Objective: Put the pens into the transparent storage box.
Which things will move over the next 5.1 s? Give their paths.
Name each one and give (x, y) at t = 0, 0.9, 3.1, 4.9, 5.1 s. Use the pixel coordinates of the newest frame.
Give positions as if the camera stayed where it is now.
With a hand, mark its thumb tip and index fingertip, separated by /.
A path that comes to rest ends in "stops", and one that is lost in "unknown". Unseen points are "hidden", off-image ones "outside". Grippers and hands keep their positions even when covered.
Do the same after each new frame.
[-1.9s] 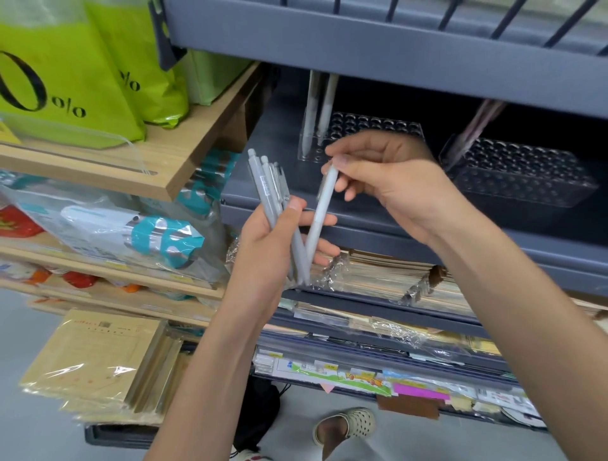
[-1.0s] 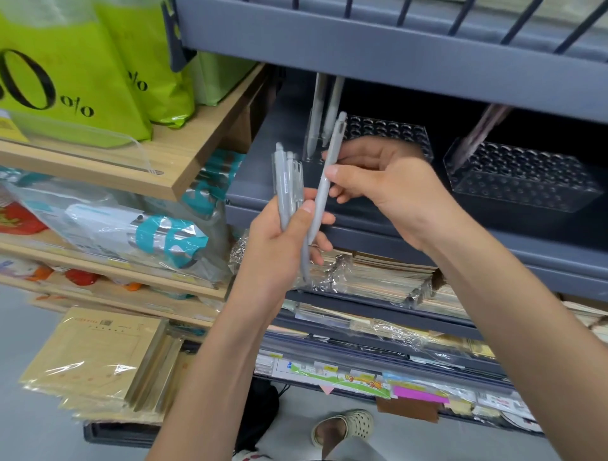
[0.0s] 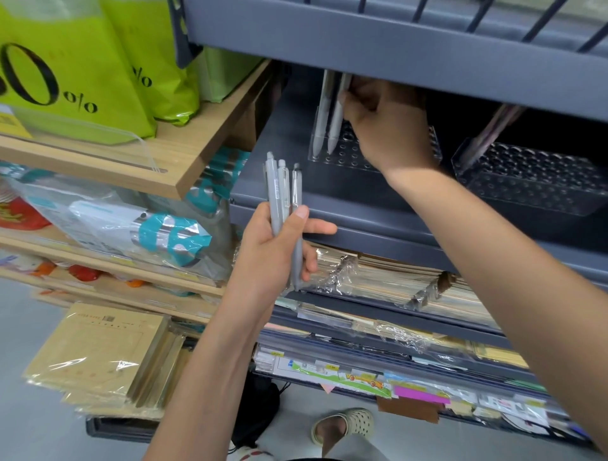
bunch of gray pens: (284, 214) (279, 217) (299, 212) hidden hidden
light gray pen: hidden hidden hidden (313, 165) (346, 161)
left hand: (300, 203)/(301, 209) (287, 205)/(302, 206) (293, 214)/(300, 229) (301, 201)/(300, 195) (326, 191)/(327, 182)
right hand: (344, 90)/(346, 94) (368, 150)/(375, 127) (381, 75)/(374, 91) (376, 77)/(367, 107) (343, 140)/(347, 154)

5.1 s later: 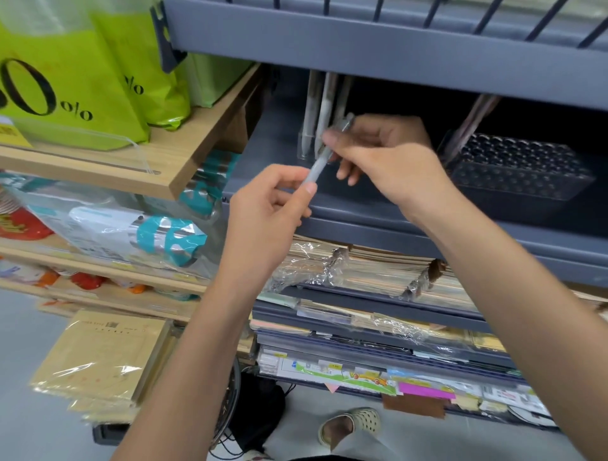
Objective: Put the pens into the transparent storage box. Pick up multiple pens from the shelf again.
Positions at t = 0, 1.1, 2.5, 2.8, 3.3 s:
light gray pen: (326, 154) (338, 119) (341, 111) (341, 111) hidden
left hand: (311, 184)/(311, 176) (329, 153)/(312, 122) (320, 144)/(302, 121) (285, 187)/(300, 180) outside
right hand: (324, 135)/(329, 149) (346, 84)/(348, 96) (366, 102)/(359, 102) (441, 185)/(425, 184) outside

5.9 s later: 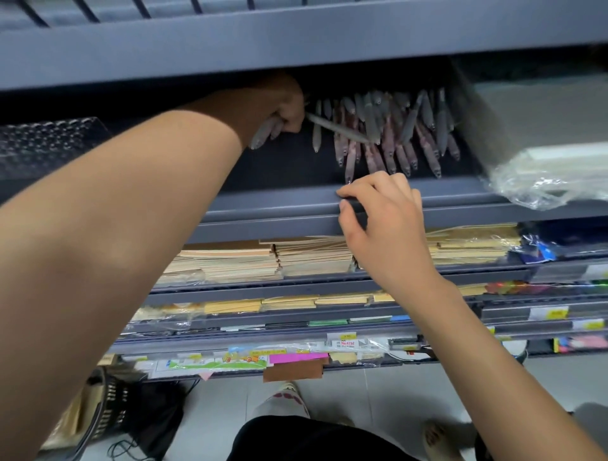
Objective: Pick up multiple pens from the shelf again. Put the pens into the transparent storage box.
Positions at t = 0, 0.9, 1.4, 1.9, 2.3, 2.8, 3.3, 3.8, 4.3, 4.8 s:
bunch of gray and pink pens: (271, 125) (234, 132) (231, 119) (231, 119) (232, 118) (232, 119) (237, 121) (211, 158) (29, 270) outside
light gray pen: (317, 128) (307, 130) (304, 124) (300, 141) (293, 140) (290, 134) (291, 135) (328, 147) (182, 224) outside
pink pen: hidden hidden hidden hidden hidden hidden hidden hidden (67, 290) outside
left hand: (281, 133)/(275, 145) (247, 103)/(244, 108) (231, 94)/(228, 92) (238, 103)/(232, 101) (235, 92)/(229, 97) (233, 93)/(231, 99) (242, 102)/(244, 107) (242, 152)/(228, 154) (89, 283)/(74, 261) outside
right hand: (347, 201)/(342, 195) (309, 143)/(323, 145) (314, 143)/(330, 159) (284, 148)/(295, 159) (274, 152)/(272, 155) (275, 145)/(267, 153) (276, 147)/(272, 157) (315, 157)/(312, 171) (170, 245)/(170, 241) outside

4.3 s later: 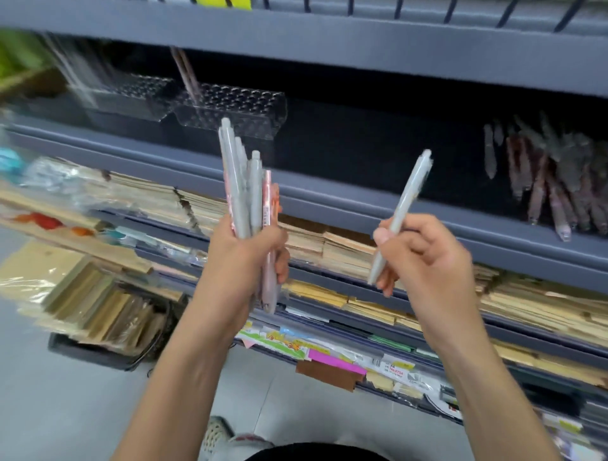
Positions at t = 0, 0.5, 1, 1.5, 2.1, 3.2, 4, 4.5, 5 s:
bunch of gray and pink pens: (250, 214) (35, 190) (14, 149) (14, 127) (9, 116) (1, 127) outside (32, 113) (32, 110)
light gray pen: (400, 217) (121, 176) (74, 106) (76, 73) (88, 62) (95, 70) (87, 69) stops
light gray pen: hidden hidden hidden hidden hidden hidden (16, 125) (52, 123) (60, 133)
pink pen: (269, 240) (53, 213) (24, 170) (25, 147) (17, 139) (6, 148) (4, 139) (38, 133) (46, 132)
left hand: (288, 240)/(279, 217) (67, 215)/(60, 201) (39, 166)/(30, 160) (36, 133)/(32, 129) (20, 120)/(29, 119) (9, 128)/(22, 126) (12, 124)/(22, 125) (41, 113)/(54, 117) (49, 108)/(51, 113)
right hand: (378, 232)/(377, 228) (113, 184)/(121, 174) (74, 126)/(74, 114) (83, 90)/(72, 81) (96, 64)/(96, 71) (98, 71)/(107, 73) (41, 87)/(48, 95) (59, 103)/(63, 95) (68, 98)/(66, 91)

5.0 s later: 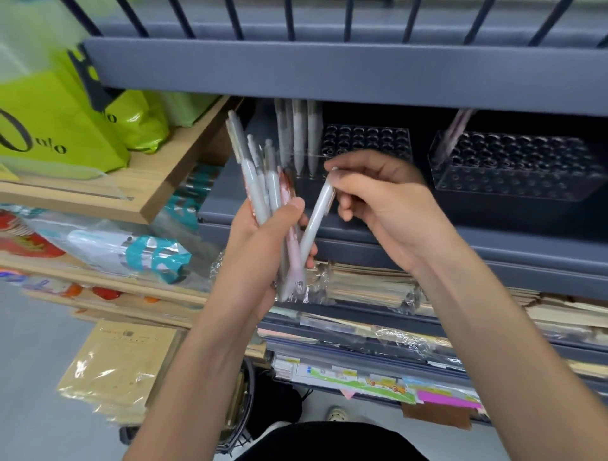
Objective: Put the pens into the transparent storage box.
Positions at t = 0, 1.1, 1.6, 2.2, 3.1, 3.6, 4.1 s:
bunch of gray and pink pens: (271, 204) (211, 193) (217, 199) (218, 213) (234, 232) (220, 225) (218, 225)
light gray pen: (311, 231) (389, 191) (365, 107) (333, 125) (332, 117) stops
light gray pen: hidden (240, 188) (248, 200) (251, 215) (340, 187) (357, 113) (343, 112)
pink pen: (292, 233) (247, 203) (246, 216) (243, 234) (259, 261) (242, 247) (246, 247)
left hand: (298, 199)/(295, 203) (235, 183)/(220, 176) (240, 191)/(231, 183) (246, 206)/(252, 204) (267, 232)/(261, 231) (253, 225)/(247, 221) (260, 223)/(246, 215)
right hand: (328, 183)/(322, 172) (437, 181)/(428, 164) (389, 116)/(384, 112) (343, 99)/(345, 109) (365, 153)/(361, 163) (392, 101)/(391, 95) (343, 93)/(345, 109)

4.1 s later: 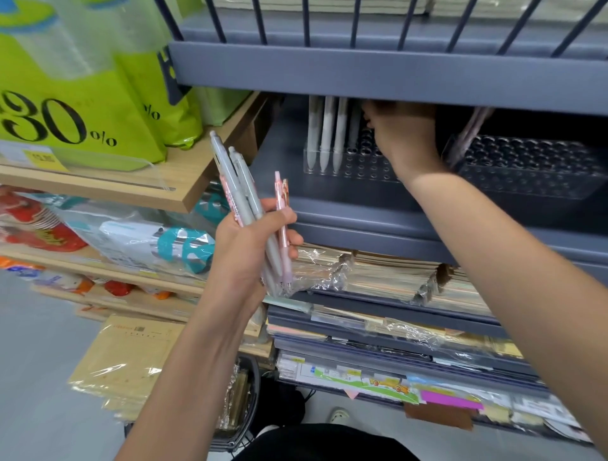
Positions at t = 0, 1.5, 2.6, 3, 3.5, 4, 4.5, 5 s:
bunch of gray and pink pens: (255, 214) (336, 200) (344, 203) (342, 203) (348, 213) (316, 213) (281, 200) (260, 201)
pink pen: (283, 233) (543, 145) (474, 137) (473, 138) (482, 132) stops
light gray pen: hidden (371, 179) (378, 178) (378, 180) (390, 192) (413, 181) (395, 120) (354, 135)
pink pen: hidden (349, 219) (358, 221) (357, 226) (361, 233) (331, 232) (301, 211) (282, 220)
left hand: (293, 212)/(280, 205) (371, 201)/(361, 201) (369, 201)/(370, 213) (369, 197)/(369, 200) (378, 210)/(377, 211) (344, 213)/(346, 217) (309, 193)/(304, 202) (293, 198)/(284, 199)
right hand: (368, 97)/(368, 111) (571, 140)/(590, 131) (490, 102)/(490, 100) (483, 101)/(494, 88) (464, 157)/(460, 158) (431, 147)/(428, 161) (427, 117)/(423, 106) (364, 101)/(374, 87)

